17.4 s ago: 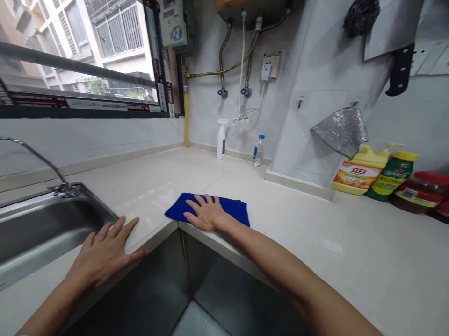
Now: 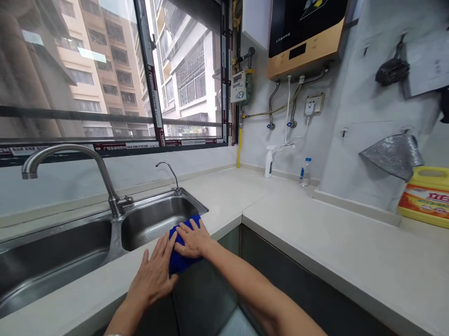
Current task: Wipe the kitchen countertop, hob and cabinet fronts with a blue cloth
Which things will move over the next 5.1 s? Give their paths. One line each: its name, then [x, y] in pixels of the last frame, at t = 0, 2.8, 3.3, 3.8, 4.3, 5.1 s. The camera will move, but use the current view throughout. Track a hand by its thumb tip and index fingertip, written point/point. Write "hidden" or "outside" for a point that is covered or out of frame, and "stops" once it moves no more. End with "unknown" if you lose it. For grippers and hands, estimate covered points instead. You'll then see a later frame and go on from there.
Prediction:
blue cleaning cloth: [185, 245] [166, 261] [212, 228] [228, 214] [224, 218] outside
left hand: [170, 271]/[174, 236] [187, 247]/[180, 239] [228, 219]/[221, 216] [243, 207]/[238, 208] [239, 212]/[231, 206] [66, 317]/[73, 300]

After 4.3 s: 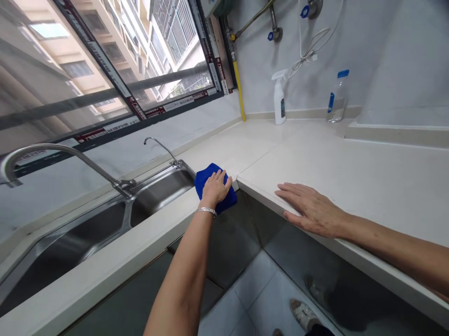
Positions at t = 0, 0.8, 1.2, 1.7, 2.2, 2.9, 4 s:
blue cleaning cloth: [215, 188] [67, 311] outside outside [90, 291] [185, 218] [170, 233]
left hand: [230, 178]/[224, 172] [82, 289]/[93, 272] outside outside [96, 282]/[104, 265] [195, 205]/[192, 200] [186, 227]/[177, 213]

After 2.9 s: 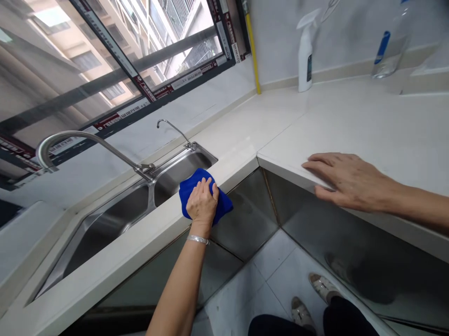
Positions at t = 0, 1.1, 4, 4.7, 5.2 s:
blue cleaning cloth: [204, 196] [191, 210] [196, 256] [155, 274] [166, 268]
left hand: [213, 184]/[209, 179] [205, 204]/[196, 192] [199, 252]/[198, 250] [155, 270]/[150, 263] [167, 260]/[161, 253]
right hand: [314, 185]/[303, 171] [315, 187]/[305, 170] [314, 189]/[309, 174] [314, 193]/[293, 170] [315, 186]/[297, 166]

